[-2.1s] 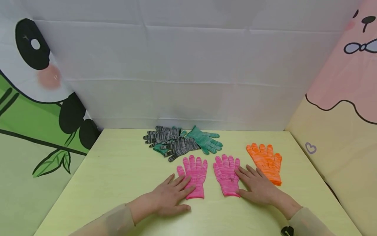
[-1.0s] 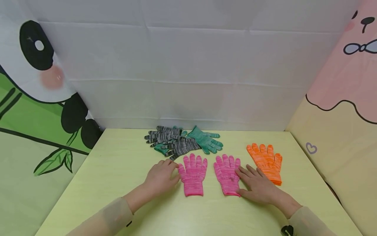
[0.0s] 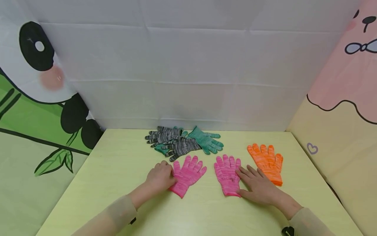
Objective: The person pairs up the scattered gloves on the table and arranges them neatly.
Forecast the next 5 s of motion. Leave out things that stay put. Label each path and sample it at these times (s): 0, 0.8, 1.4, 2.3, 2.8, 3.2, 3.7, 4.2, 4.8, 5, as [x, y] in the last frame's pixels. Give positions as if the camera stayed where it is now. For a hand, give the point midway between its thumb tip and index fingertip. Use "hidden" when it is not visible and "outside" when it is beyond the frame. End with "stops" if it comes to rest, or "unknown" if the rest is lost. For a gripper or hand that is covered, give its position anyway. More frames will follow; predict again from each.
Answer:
pink knit glove: [187, 176] [183, 178] [182, 179] [185, 180] [187, 177] [192, 169] [203, 166] [221, 167] [232, 172] [231, 174]
left hand: [169, 178] [168, 175] [170, 177] [173, 178] [174, 176] [181, 168] [192, 163] [210, 164] [223, 171] [221, 173]

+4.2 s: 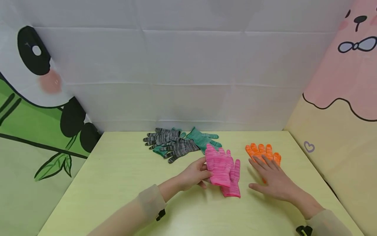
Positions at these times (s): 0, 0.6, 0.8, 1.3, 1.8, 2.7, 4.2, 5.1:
pink knit glove: [219, 167] [231, 172] [229, 173] [229, 175] [227, 174] stops
pink knit glove: [233, 180] [233, 180] [233, 180] [231, 195] [228, 194] hidden hidden hidden
left hand: [209, 164] [221, 171] [220, 172] [219, 175] [217, 170] [214, 184] [215, 195] [215, 195]

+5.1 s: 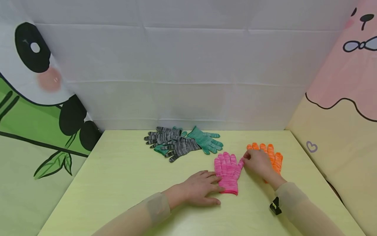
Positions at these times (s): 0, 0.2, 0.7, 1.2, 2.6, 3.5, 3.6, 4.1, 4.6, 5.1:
right hand: [237, 159] [237, 160] [229, 154] [231, 155] [223, 153] [233, 149] [236, 150] [234, 151] [231, 159] [233, 174]

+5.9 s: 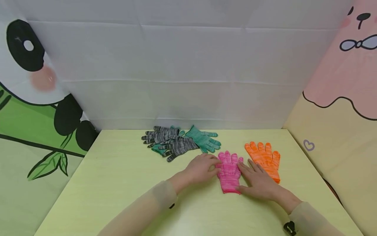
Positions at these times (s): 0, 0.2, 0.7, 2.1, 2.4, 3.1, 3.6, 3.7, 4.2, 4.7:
left hand: [216, 167] [212, 157] [214, 150] [213, 151] [211, 159] [208, 160] [217, 162] [220, 167] [221, 173] [210, 170]

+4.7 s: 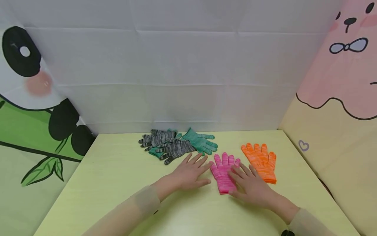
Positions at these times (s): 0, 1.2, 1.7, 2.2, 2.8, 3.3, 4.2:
pink knit glove: [224, 172] hidden [232, 161] stops
green knit glove: [199, 142] [199, 142] [199, 142] [199, 142] [199, 142] [193, 138] [189, 137]
left hand: [206, 172] [188, 186] [185, 185] [172, 175] [161, 166] [159, 170] [163, 171]

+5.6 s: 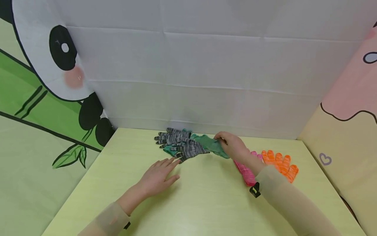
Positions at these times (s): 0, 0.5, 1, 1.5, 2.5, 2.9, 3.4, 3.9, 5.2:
green knit glove: [212, 145] [202, 178] [210, 180] [211, 179] [216, 176] [217, 176] [217, 179] stops
right hand: [211, 140] [203, 172] [218, 179] [216, 180] [215, 169] [216, 167] [223, 167] [217, 183] [219, 183]

